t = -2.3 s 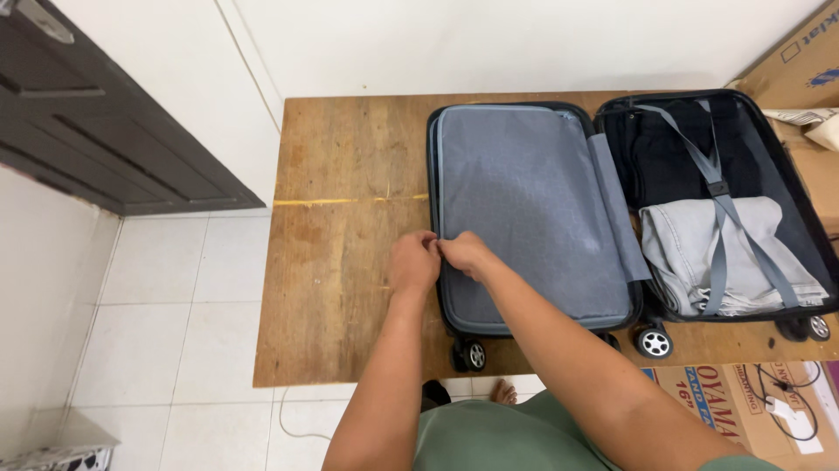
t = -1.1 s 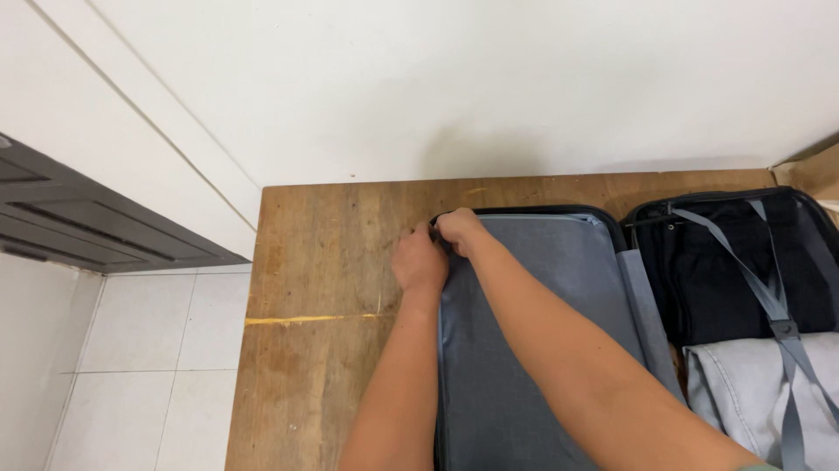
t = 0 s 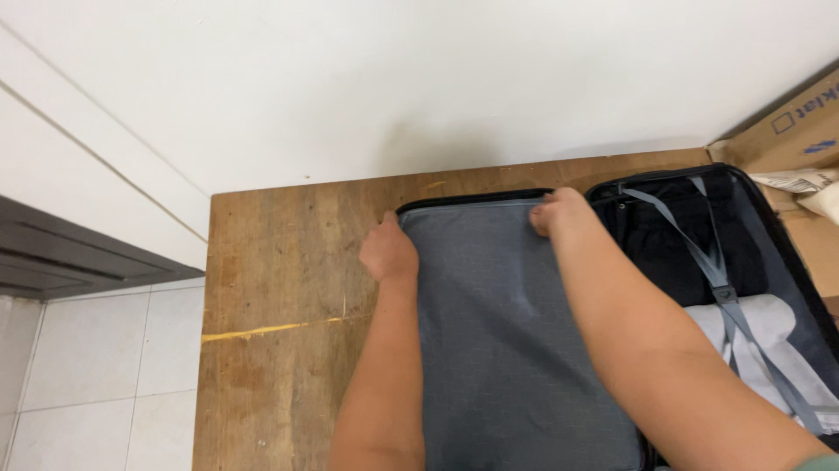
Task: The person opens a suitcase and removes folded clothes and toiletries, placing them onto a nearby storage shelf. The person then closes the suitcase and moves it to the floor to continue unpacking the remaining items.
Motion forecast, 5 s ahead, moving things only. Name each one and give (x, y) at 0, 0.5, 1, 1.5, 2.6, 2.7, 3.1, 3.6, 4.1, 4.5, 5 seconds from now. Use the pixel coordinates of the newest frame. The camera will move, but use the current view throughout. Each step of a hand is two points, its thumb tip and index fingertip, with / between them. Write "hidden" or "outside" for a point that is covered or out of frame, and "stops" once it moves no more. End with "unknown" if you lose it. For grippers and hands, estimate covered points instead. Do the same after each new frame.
black hard-shell wheeled suitcase: (603, 334) (610, 317) (609, 298) (574, 319) (671, 362) (695, 375) outside (756, 329) (695, 291) (693, 275) (696, 267)
left hand: (391, 233)/(393, 227) (404, 274)/(380, 254) (410, 329)/(396, 322) (364, 400)/(382, 389) (459, 417)/(472, 405) (509, 446)/(503, 429) outside/(736, 470) (684, 392)/(601, 341) (584, 372)/(550, 356) (567, 335)/(545, 330) (536, 349)/(538, 329)
right hand: (540, 205)/(549, 206) (554, 244)/(555, 251) (595, 393)/(610, 372) (583, 427)/(586, 403) outside/(636, 414) outside/(649, 415) outside outside/(801, 282) outside/(782, 310) outside/(770, 302) outside

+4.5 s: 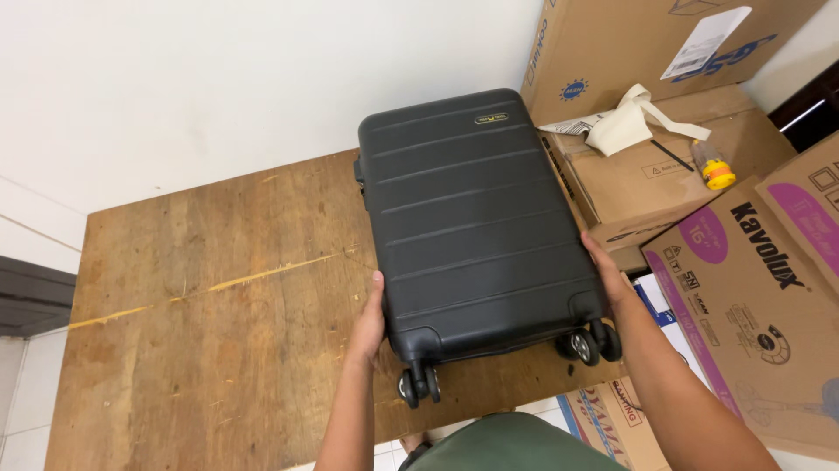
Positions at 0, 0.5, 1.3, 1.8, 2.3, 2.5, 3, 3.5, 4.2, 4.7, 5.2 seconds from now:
black hard-shell wheeled suitcase: (478, 225) (496, 223) (490, 214) (498, 219) (502, 213) (499, 220) (492, 228) (504, 214) (469, 196) (457, 198) (441, 194)
left hand: (375, 276)/(389, 286) (400, 309)/(405, 295) (415, 350)/(416, 341) (411, 350)/(416, 339) (426, 374)/(427, 359) (437, 371)/(437, 356) (434, 357)/(438, 362) (497, 371)/(494, 376) (487, 342)/(486, 335) (461, 290)/(464, 297) (420, 287)/(415, 301)
right hand: (585, 233)/(558, 242) (583, 226)/(597, 223) (398, 291)/(404, 261) (415, 289)/(401, 266) (413, 289)/(397, 268) (415, 282)/(395, 265) (461, 364)/(461, 295) (478, 344)/(479, 289) (478, 331)/(477, 333) (502, 333)/(504, 327) (545, 325)/(544, 321)

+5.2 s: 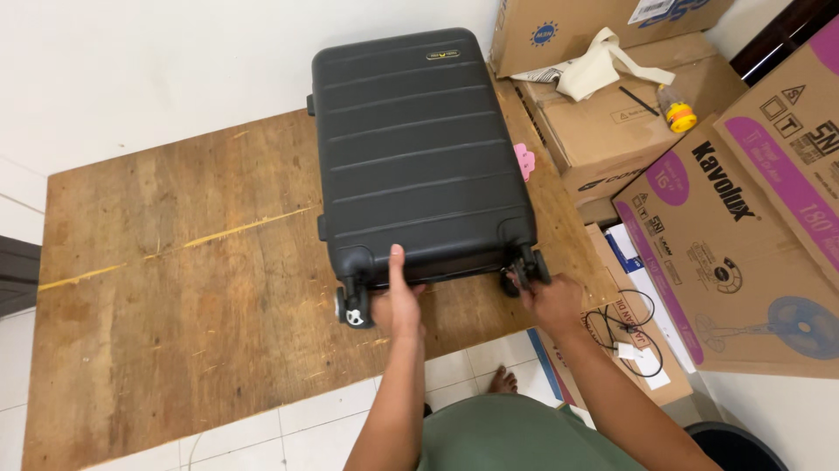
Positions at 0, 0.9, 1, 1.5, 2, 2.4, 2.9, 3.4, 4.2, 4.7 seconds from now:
black hard-shell wheeled suitcase: (417, 154) (351, 180) (364, 181) (363, 166) (335, 203) (305, 212) (290, 240) (304, 236) (306, 236) (316, 214)
left hand: (398, 247)/(393, 263) (393, 294)/(313, 258) (386, 290)/(325, 251) (374, 290)/(324, 245) (330, 327)/(278, 282) (222, 315)/(153, 294) (371, 270)/(256, 303) (388, 271)/(271, 292) (391, 264)/(279, 286) (396, 248)/(285, 266)
right hand: (521, 283)/(520, 279) (345, 337)/(347, 323) (344, 332)/(345, 321) (409, 294)/(412, 296) (473, 209)/(476, 213) (420, 301)/(424, 308) (405, 367)/(411, 369) (459, 297)/(466, 298) (441, 166)/(433, 165) (427, 146)/(423, 140)

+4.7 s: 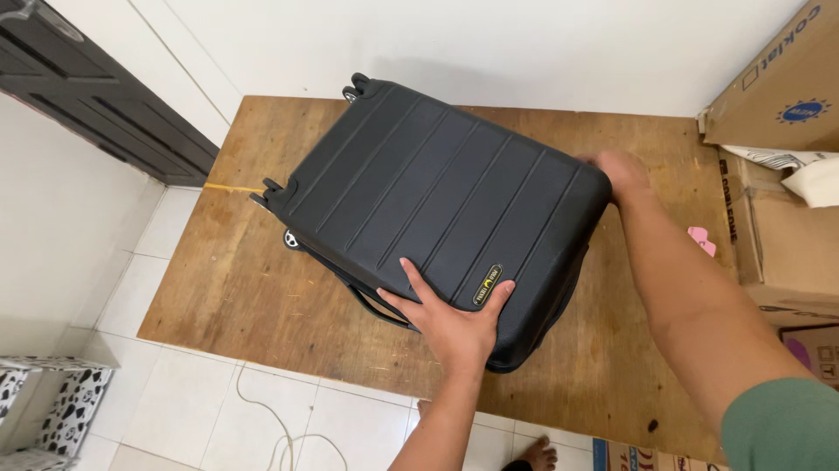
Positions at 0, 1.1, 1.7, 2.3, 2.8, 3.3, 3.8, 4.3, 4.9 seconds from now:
black hard-shell wheeled suitcase: (443, 216) (460, 242) (482, 264) (458, 273) (465, 269) (417, 277) (230, 362) outside outside
left hand: (513, 287)/(400, 264) (552, 409)/(487, 331) (298, 228)/(288, 237) (314, 223)/(349, 238) (328, 208)/(351, 229) (259, 246)/(294, 263) (24, 425)/(94, 411) outside outside
right hand: (582, 175)/(579, 166) (607, 286)/(594, 279) (597, 308)/(598, 296) (613, 277)/(590, 275) (636, 252)/(602, 262) (587, 242)/(571, 246) (361, 239)/(365, 242) (168, 335)/(186, 343) (43, 380)/(75, 394)

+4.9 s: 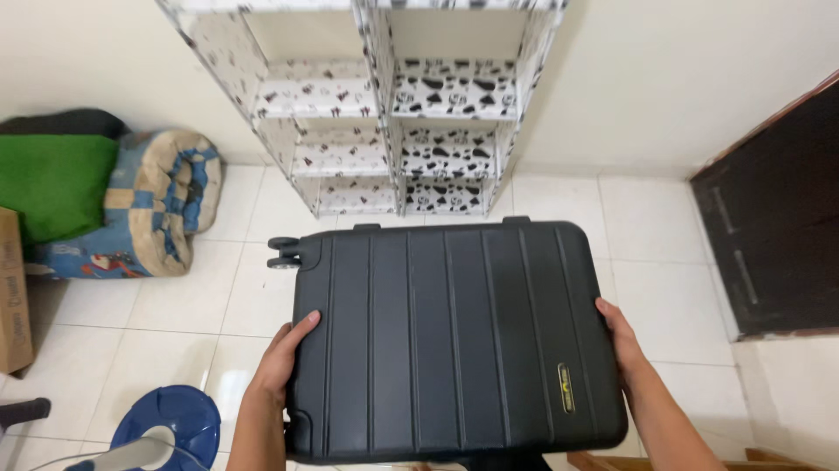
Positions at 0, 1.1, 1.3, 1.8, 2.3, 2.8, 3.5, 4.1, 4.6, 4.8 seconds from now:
black hard-shell wheeled suitcase: (452, 340) (398, 279) (398, 286) (397, 277) stops
left hand: (311, 320)/(306, 333) (344, 268)/(338, 280) (354, 267)/(322, 269) (438, 239)/(422, 223) stops
right hand: (602, 303)/(572, 318) (462, 256)/(452, 263) (471, 251)/(466, 258) (466, 232)/(459, 238) (447, 224)/(441, 229) (444, 228)/(439, 227) (464, 233)/(460, 233) (452, 228)/(449, 228) (463, 231)/(461, 229) (465, 233)/(465, 231)

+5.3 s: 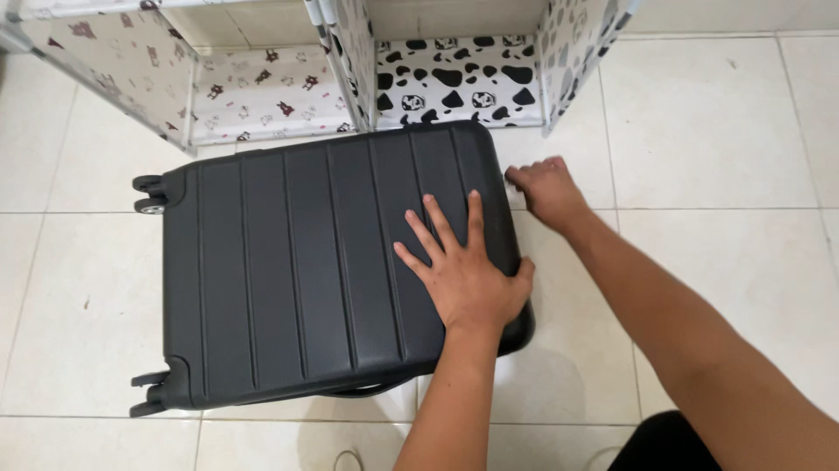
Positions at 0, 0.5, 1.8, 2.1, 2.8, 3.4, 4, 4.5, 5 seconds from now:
black hard-shell wheeled suitcase: (343, 262) (338, 270) (357, 243) (342, 233) (393, 228) (369, 228) (356, 221) (341, 223) (382, 265)
left hand: (523, 270)/(467, 200) (525, 261)/(471, 204) (468, 304)/(490, 219) (480, 302)/(489, 216) (364, 344)/(360, 351) (263, 395)/(272, 388) (231, 360)/(229, 349) (217, 355)/(220, 346) (207, 267)/(209, 269)
right hand: (527, 189)/(512, 186) (553, 337)/(538, 325) (588, 273)/(559, 259) (586, 268)/(562, 267) (352, 398)/(360, 390) (240, 453)/(245, 429) (312, 354)/(320, 350) (331, 306)/(344, 328) (455, 333)/(463, 342)

